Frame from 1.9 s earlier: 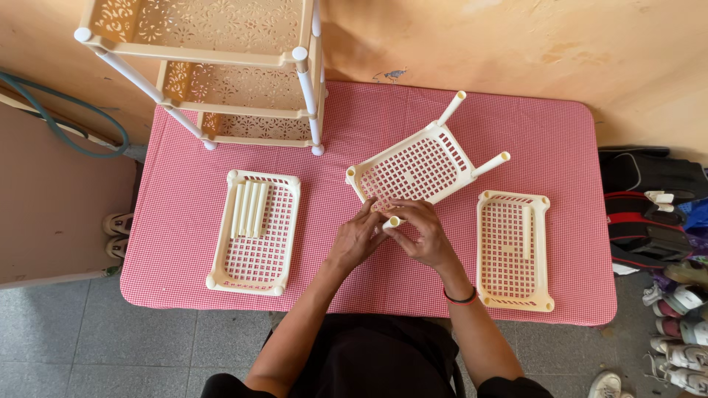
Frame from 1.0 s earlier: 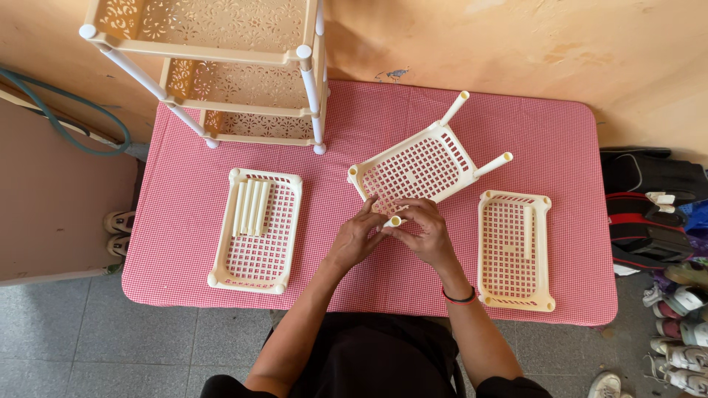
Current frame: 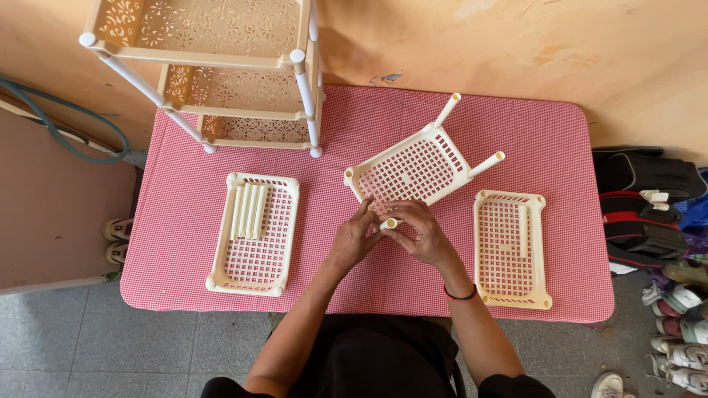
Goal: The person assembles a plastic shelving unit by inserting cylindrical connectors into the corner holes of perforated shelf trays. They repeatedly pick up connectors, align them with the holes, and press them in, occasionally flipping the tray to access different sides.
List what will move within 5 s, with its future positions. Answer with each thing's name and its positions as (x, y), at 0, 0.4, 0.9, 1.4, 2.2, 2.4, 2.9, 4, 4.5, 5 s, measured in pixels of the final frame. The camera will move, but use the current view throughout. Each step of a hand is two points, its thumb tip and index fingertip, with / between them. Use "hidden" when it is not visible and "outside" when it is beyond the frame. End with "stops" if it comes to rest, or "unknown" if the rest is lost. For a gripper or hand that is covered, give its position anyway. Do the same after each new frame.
cream cylindrical connector tube: (387, 224) (396, 203) (398, 172) (401, 186) (404, 199) (402, 193) (399, 192) (408, 212) (405, 211) (401, 210)
left hand: (387, 230)/(378, 222) (394, 227)/(387, 214) (381, 186)/(379, 181) (390, 195)/(385, 176) (408, 208)/(405, 190) (404, 201)/(403, 185) (392, 201)/(388, 187) (408, 220)/(409, 206) (404, 218)/(405, 202) (397, 220)/(390, 200)
right hand: (384, 235)/(382, 219) (399, 200)/(402, 174) (409, 174)/(414, 156) (410, 197)/(415, 185) (403, 204)/(401, 187) (419, 202)/(415, 183) (422, 199)/(420, 190) (405, 213)/(404, 194) (412, 223)/(416, 201) (419, 219)/(421, 208)

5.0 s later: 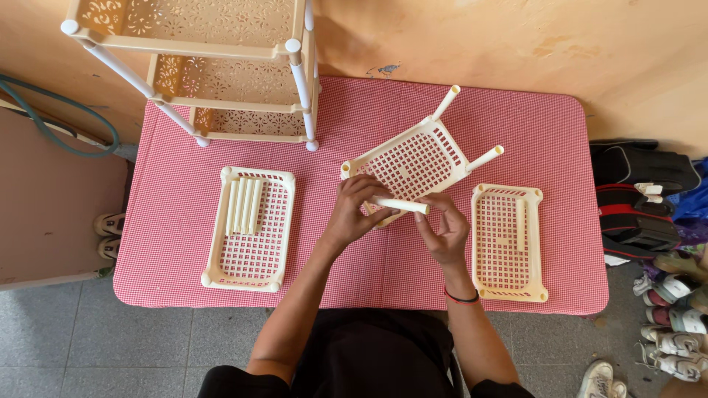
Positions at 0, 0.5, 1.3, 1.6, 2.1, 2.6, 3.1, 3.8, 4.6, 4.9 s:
cream cylindrical connector tube: (399, 205) (390, 209) (449, 220) (482, 227) (510, 231) (506, 219) (516, 225) stops
left hand: (395, 215)/(388, 195) (383, 215)/(380, 202) (457, 218)/(457, 193) (481, 224)/(475, 197) (520, 238)/(524, 228) (533, 211)/(531, 188) (532, 218)/(529, 191) (529, 219)/(536, 189) (418, 245)/(402, 220) (405, 243)/(386, 219)
right hand: (417, 213)/(420, 202) (410, 225)/(412, 215) (453, 245)/(460, 238) (506, 246)/(513, 239) (542, 226)/(566, 210) (531, 237)/(541, 231) (536, 247)/(543, 242) (538, 236)/(547, 239) (482, 182)/(505, 161) (472, 168)/(474, 160)

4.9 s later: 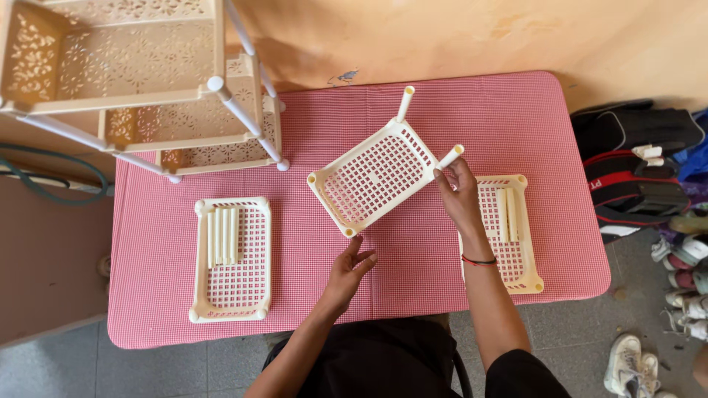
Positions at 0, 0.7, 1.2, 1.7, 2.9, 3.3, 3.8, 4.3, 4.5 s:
cream perforated shelf tray: (374, 178) (366, 181) (363, 173) (360, 172) (358, 175) (358, 176) stops
cream cylindrical connector tube: (449, 158) (426, 218) (379, 229) (373, 229) (372, 227) (375, 224) (373, 227) (373, 222) (376, 220)
left hand: (376, 256)/(358, 233) (335, 225)/(310, 198) (341, 207)/(324, 181) (365, 244)/(368, 221) (370, 239)/(367, 228) (369, 239)/(371, 226) (370, 242)/(369, 228) stops
right hand: (434, 171)/(435, 162) (408, 229)/(410, 217) (363, 243)/(365, 230) (361, 245)/(365, 224) (360, 240)/(358, 226) (362, 237)/(365, 228) (358, 247)/(362, 224) (364, 234)/(361, 223) (368, 232)/(369, 211)

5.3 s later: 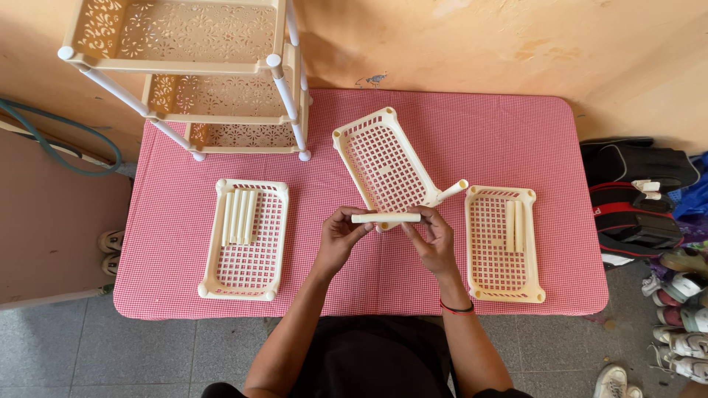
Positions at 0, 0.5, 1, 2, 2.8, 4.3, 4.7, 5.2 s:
cream cylindrical connector tube: (386, 218) (383, 218) (391, 223) (389, 223) (384, 225) (483, 231) (506, 224) (516, 221)
left hand: (370, 225)/(368, 216) (368, 224)/(366, 213) (389, 233)/(389, 219) (370, 230)/(368, 218) (385, 235)/(382, 221) (483, 242)/(481, 198) (492, 222)/(511, 190) (502, 220)/(513, 191)
right hand: (405, 225)/(407, 213) (402, 226)/(403, 214) (390, 233)/(398, 211) (414, 230)/(413, 219) (395, 236)/(398, 224) (479, 256)/(486, 252) (504, 249)/(511, 244) (521, 247)/(527, 242)

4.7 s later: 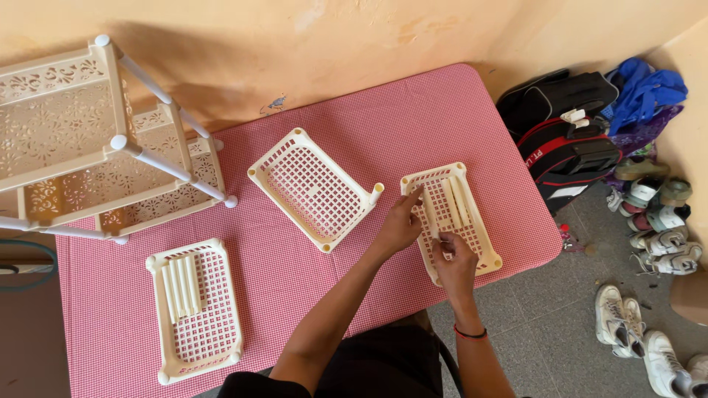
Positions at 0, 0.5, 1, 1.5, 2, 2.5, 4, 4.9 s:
cream cylindrical connector tube: (431, 216) (443, 207) (442, 205) (446, 205) (436, 213) stops
cream cylindrical connector tube: (375, 195) (375, 195) (375, 195) (375, 195) (375, 195) (372, 201) (313, 258) (313, 260)
left hand: (416, 219)/(422, 183) (431, 210)/(434, 177) (433, 210)/(437, 175) (429, 220)/(441, 192) (374, 258)/(377, 238) (335, 279)/(311, 245) (303, 274)/(281, 238) (310, 272)/(307, 260)
right hand: (435, 242)/(441, 235) (454, 233)/(457, 226) (454, 230)/(458, 231) (453, 229)/(457, 230) (392, 227)/(399, 215) (358, 218)/(358, 198) (309, 286)/(304, 262) (296, 274)/(301, 263)

